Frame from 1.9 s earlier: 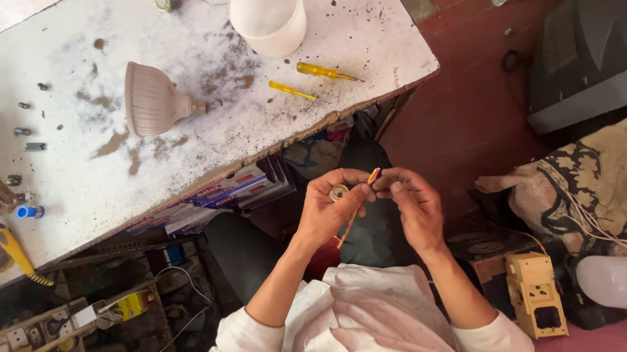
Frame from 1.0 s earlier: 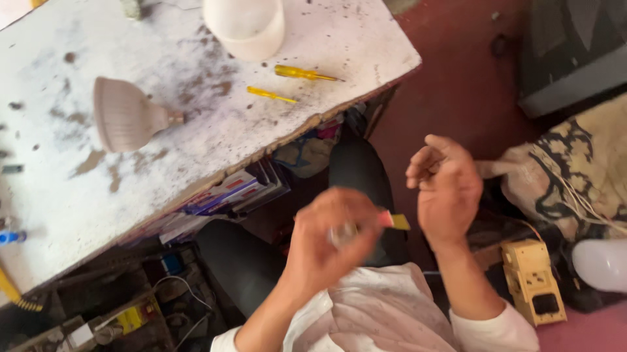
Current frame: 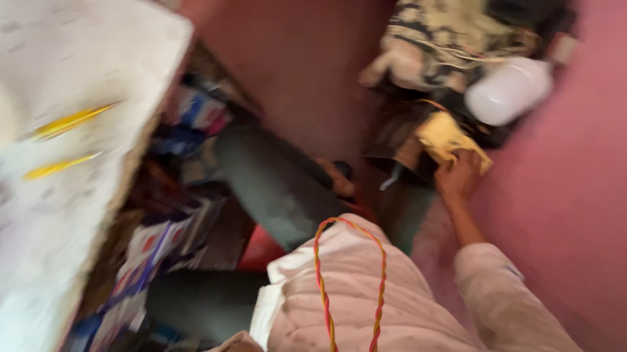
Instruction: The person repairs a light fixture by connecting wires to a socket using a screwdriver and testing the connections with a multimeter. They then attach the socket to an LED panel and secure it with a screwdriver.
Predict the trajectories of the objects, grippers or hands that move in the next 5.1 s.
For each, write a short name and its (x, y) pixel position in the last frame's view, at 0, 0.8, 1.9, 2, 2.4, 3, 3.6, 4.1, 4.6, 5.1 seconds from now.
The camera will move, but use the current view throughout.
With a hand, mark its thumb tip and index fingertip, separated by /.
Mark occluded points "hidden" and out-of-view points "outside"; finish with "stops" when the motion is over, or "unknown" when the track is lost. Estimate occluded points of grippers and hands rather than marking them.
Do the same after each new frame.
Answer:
white bulb socket with twisted red-yellow wire: (348, 254) (261, 262) hidden hidden outside (109, 267) (98, 327) (80, 300) (82, 250) (28, 231)
orange analog multimeter: hidden hidden hidden hidden (236, 113) (156, 209) (120, 232) (80, 236) (77, 198) (39, 186)
red test probe: hidden hidden hidden hidden hidden (211, 186) (229, 150) (241, 126) (261, 92) (86, 136)
black test probe: hidden hidden hidden hidden hidden hidden hidden (269, 141) (275, 69) (81, 158)
yellowish plastic casing: (452, 142) (391, 146) (391, 146) (391, 146) (391, 146) (391, 146) (391, 146) hidden hidden hidden
left hand: (308, 283)/(312, 270) (252, 343)/(251, 331) unknown
right hand: (450, 160)/(455, 154) (207, 114)/(200, 101) (209, 95)/(207, 77) (210, 94)/(208, 76) (240, 111)/(236, 102) (220, 235)/(187, 167) (137, 164)/(129, 172) (266, 120)/(245, 109) (287, 89)/(273, 97) (103, 202)/(118, 189)

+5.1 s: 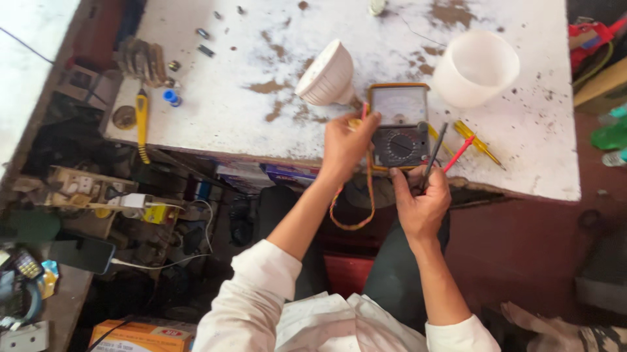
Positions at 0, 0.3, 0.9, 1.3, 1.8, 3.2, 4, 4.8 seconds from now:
white bulb socket with twisted red-yellow wire: (355, 124) (338, 182) (329, 217) (327, 201) (345, 173) (345, 199) (348, 208) (360, 214)
red test probe: (458, 154) (448, 179) (362, 199) (349, 180) (372, 163) (377, 191) (390, 200) (396, 203)
black test probe: (435, 152) (419, 188) (337, 190) (334, 178) (357, 157) (358, 181) (384, 189) (389, 193)
left hand: (376, 114)/(373, 126) (365, 175)/(371, 177) (339, 195)/(353, 196) (341, 179)/(352, 182) (367, 162)/(374, 154) (369, 191)/(374, 188) (369, 214)/(359, 192) (379, 216)/(370, 198)
right hand: (396, 170)/(412, 179) (406, 201)/(398, 208) (368, 253)/(367, 246) (391, 151)/(405, 149) (394, 132)/(407, 142) (363, 207)/(366, 179) (380, 205)/(374, 208) (388, 213)/(387, 205)

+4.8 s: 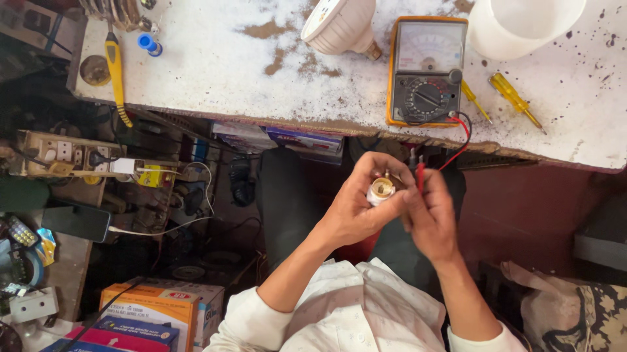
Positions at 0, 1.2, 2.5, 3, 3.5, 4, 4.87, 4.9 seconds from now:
white bulb socket with twisted red-yellow wire: (381, 191) (371, 169) (367, 199) (371, 203) (372, 204) (374, 204) (373, 190) (374, 192)
red test probe: (420, 177) (442, 202) (463, 184) (402, 202) (399, 205) (403, 203) (425, 207) (425, 207)
black test probe: (412, 165) (435, 192) (387, 211) (389, 214) (392, 217) (393, 216) hidden hidden
left hand: (403, 194)/(394, 173) (391, 188)/(398, 183) (389, 229)/(391, 220) (388, 240)/(393, 231) (383, 242)/(392, 233) (390, 244)/(396, 233) (396, 229)/(399, 220) (396, 229)/(399, 220)
right hand: (410, 189)/(408, 179) (423, 202)/(421, 197) (466, 213)/(465, 191) (424, 209)/(412, 197) (413, 204)/(402, 199) (414, 206)/(403, 197) (452, 213)/(439, 202) (451, 214)/(438, 202)

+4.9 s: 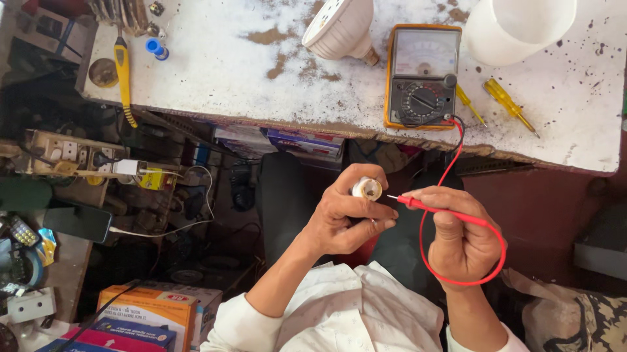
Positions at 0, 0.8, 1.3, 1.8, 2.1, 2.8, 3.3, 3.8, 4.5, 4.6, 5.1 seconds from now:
white bulb socket with twisted red-yellow wire: (367, 190) (363, 174) (373, 156) (370, 163) (368, 163) (381, 192) stops
red test probe: (415, 203) (438, 181) (433, 186) (422, 207) (419, 202) (414, 196) (414, 194) (414, 196) (404, 199) stops
black test probe: hidden hidden (431, 189) (408, 197) (404, 200) hidden hidden hidden hidden hidden hidden
left hand: (389, 226)/(391, 217) (390, 212)/(392, 202) (383, 180)/(398, 176) (395, 185)/(399, 178) (394, 190)/(396, 184) (400, 219)/(403, 211) stops
right hand: (439, 209)/(428, 198) (446, 193)/(438, 179) (421, 203)/(424, 189) (406, 211)/(412, 198) (410, 211)/(417, 193) (433, 195)/(424, 188) (425, 194)/(419, 188) (428, 194)/(418, 188) (420, 197)/(412, 191) stops

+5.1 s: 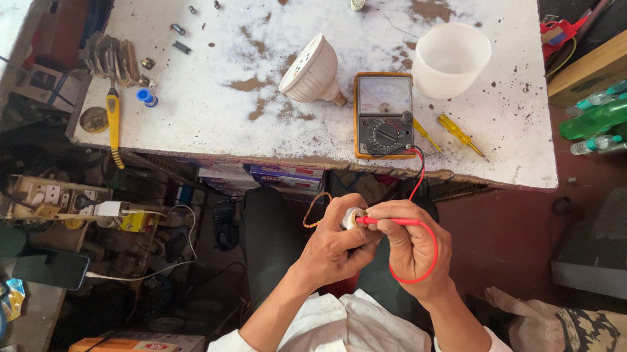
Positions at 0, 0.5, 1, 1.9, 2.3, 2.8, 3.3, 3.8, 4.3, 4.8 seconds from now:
white bulb socket with twisted red-yellow wire: (354, 218) (341, 197) (323, 187) (324, 179) (357, 197) (373, 188) (434, 179) (394, 0) outside (354, 35)
red test probe: (372, 221) (396, 246) (460, 238) hidden hidden hidden hidden hidden hidden hidden
black test probe: hidden (379, 229) (449, 244) hidden hidden hidden hidden hidden hidden hidden
left hand: (376, 243)/(379, 233) (368, 220)/(372, 212) (329, 202)/(339, 187) (327, 190)/(317, 162) (358, 209)/(353, 175) (335, 109)/(296, 104) (374, 190)/(370, 183) (192, 139)/(193, 123) (192, 81)/(196, 64) (199, 70)/(204, 49)
right hand: (385, 219)/(379, 214) (389, 243)/(385, 225) (475, 257)/(456, 231) (363, 239)/(363, 225) (349, 212)/(356, 179) (364, 205)/(368, 184) (429, 192)/(412, 167) (355, 29)/(359, 22) (309, 7)/(320, 8) (351, 24)/(374, 30)

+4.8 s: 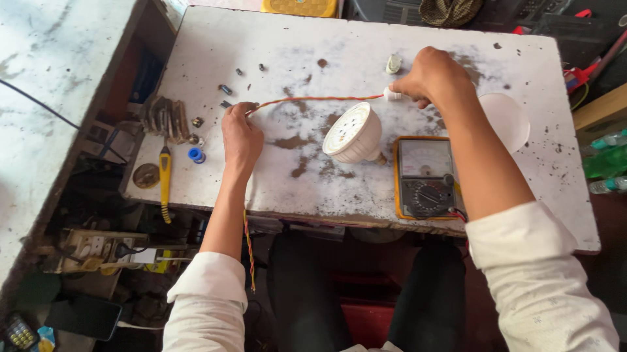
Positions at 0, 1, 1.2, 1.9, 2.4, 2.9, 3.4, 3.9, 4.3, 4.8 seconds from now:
white bulb socket with twisted red-yellow wire: (394, 94) (406, 87) stops
orange analog multimeter: (426, 178) (426, 178) (426, 178) (426, 178) (426, 178) (421, 172) (403, 139) stops
white LED bulb body: (354, 134) (354, 134) (354, 134) (354, 134) (354, 134) (343, 128) (353, 174) (356, 182) (357, 185) (358, 187)
thin yellow screwdriver: (477, 201) (477, 201) (477, 201) (477, 201) (477, 201) (477, 201) (471, 187) (451, 182) (422, 177) (399, 187)
small off-white connector piece: (394, 64) (313, 69) (293, 77) (219, 104) stops
tiny dark capacitor: (262, 66) (262, 66) (239, 67) hidden hidden hidden hidden hidden hidden hidden
left hand: (246, 124)/(252, 105) (207, 310)/(200, 298) (218, 310)/(213, 296) (237, 279)/(234, 263) (361, 171)/(307, 140) (369, 140)/(312, 127) (372, 209)/(320, 164) (383, 222)/(325, 158) (383, 221)/(324, 157) (382, 232)/(321, 161)
right hand: (396, 88)/(417, 93) (314, 73)/(291, 47) (268, 92)/(239, 65) (244, 73)/(239, 65) (421, 190)/(424, 183) (405, 220)/(448, 193) (464, 190)/(477, 179) (449, 184)/(456, 175) (408, 175)/(416, 167) (388, 181)/(393, 173)

